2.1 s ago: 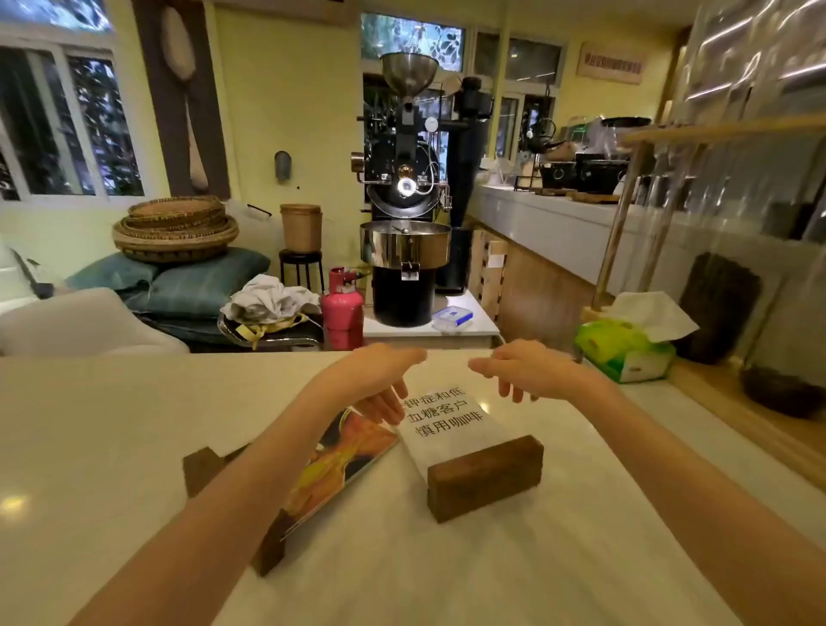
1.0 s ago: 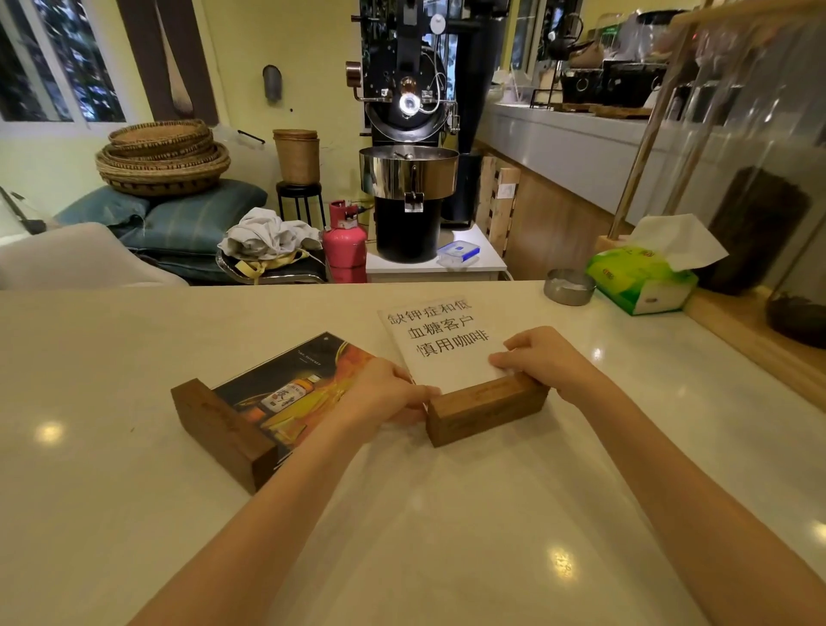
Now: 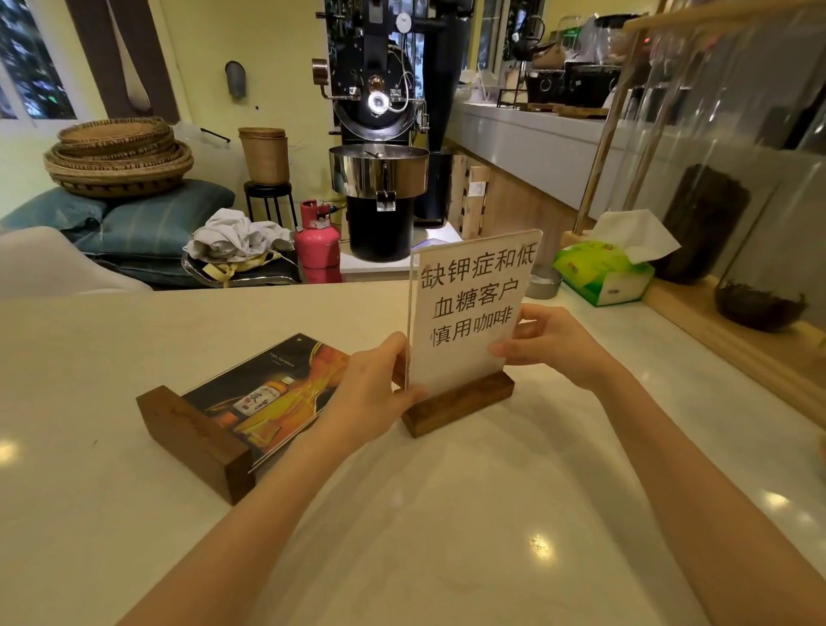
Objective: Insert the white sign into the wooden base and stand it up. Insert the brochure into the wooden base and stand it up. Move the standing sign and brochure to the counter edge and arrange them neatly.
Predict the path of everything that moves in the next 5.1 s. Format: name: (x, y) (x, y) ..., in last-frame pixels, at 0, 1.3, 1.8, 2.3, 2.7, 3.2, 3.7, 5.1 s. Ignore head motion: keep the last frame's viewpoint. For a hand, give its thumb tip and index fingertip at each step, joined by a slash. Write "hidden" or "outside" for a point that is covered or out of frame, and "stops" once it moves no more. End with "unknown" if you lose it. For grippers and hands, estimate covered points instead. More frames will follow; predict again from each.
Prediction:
white sign with wooden base: (466, 333) (465, 327) (465, 327) (465, 327) (465, 327) (465, 327) (473, 326) (730, 328)
black and orange brochure with wooden base: (248, 413) (212, 414) (217, 380) (211, 365) (206, 375) (222, 374) (213, 378) (622, 281)
left hand: (430, 385)/(421, 356) (234, 391)/(238, 367) (238, 379)/(244, 343) (255, 379)/(237, 315) (253, 391)/(225, 331) (259, 396)/(222, 329) (277, 422)/(212, 321) (580, 335)/(557, 260)
right hand: (490, 350)/(486, 322) (264, 429)/(263, 425) (279, 403)/(294, 390) (304, 399)/(312, 376) (305, 411)/(314, 385) (345, 398)/(354, 370) (461, 377)/(496, 325) (749, 379)/(745, 338)

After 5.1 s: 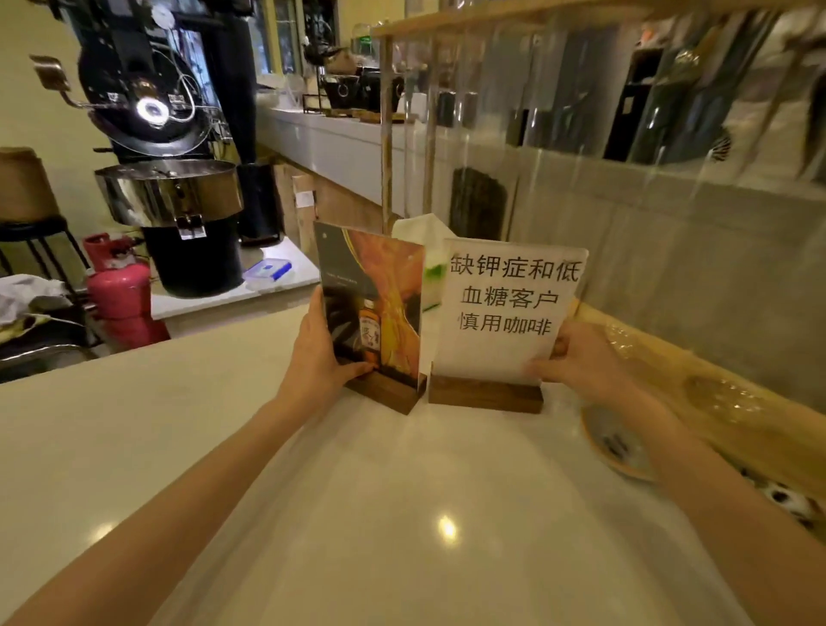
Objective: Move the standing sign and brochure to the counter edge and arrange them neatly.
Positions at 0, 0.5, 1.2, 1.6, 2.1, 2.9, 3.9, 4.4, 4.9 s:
white sign with wooden base: (503, 325) (554, 317) (568, 317) stops
black and orange brochure with wooden base: (373, 318) (454, 287) (479, 277) (483, 277) (480, 272) (488, 265) stops
left hand: (378, 364)/(338, 288) (447, 326)/(418, 255) (471, 320)/(446, 248) (476, 327)/(457, 288) (473, 337)/(466, 327) (478, 327)/(469, 316) (491, 342)/(493, 332) (507, 349)/(508, 331) (510, 353)/(514, 334)
right hand: (525, 372)/(516, 332) (572, 367)/(580, 332) (582, 363)/(597, 327) (595, 274)/(610, 244) (499, 226)/(508, 238) (504, 214)/(510, 234) (529, 218)/(539, 227) (558, 238)/(554, 234) (558, 238)/(558, 233)

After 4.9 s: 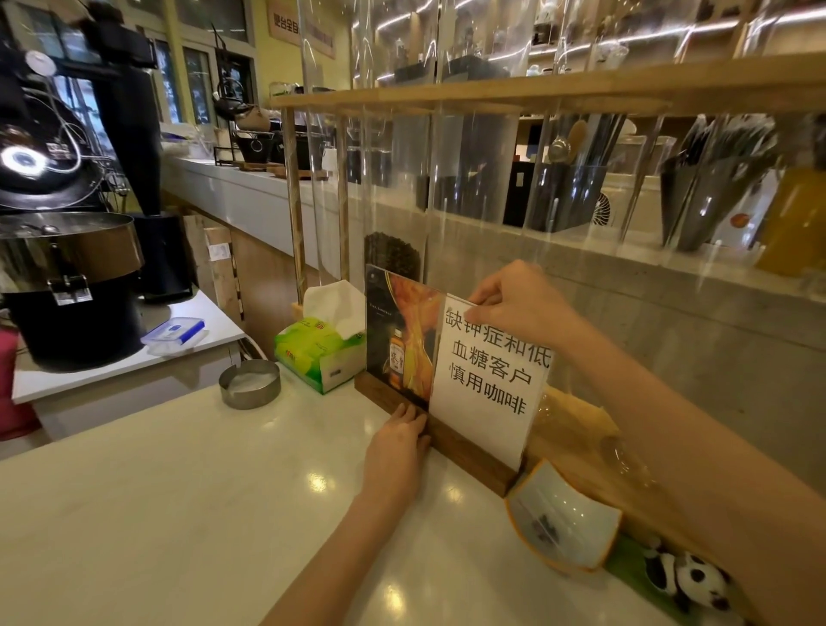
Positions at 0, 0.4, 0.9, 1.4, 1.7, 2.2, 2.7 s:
left hand: (430, 429)/(434, 406) (431, 427)/(431, 404) (409, 407)/(400, 392) (391, 404)/(388, 381) (403, 411)/(392, 385) (421, 425)/(433, 407) (429, 431)/(436, 416)
right hand: (464, 314)/(463, 307) (463, 314)/(462, 304) (425, 281)/(436, 291) (419, 281)/(424, 291) (418, 281)/(433, 299) (452, 313)/(466, 308) (455, 314)/(474, 317)

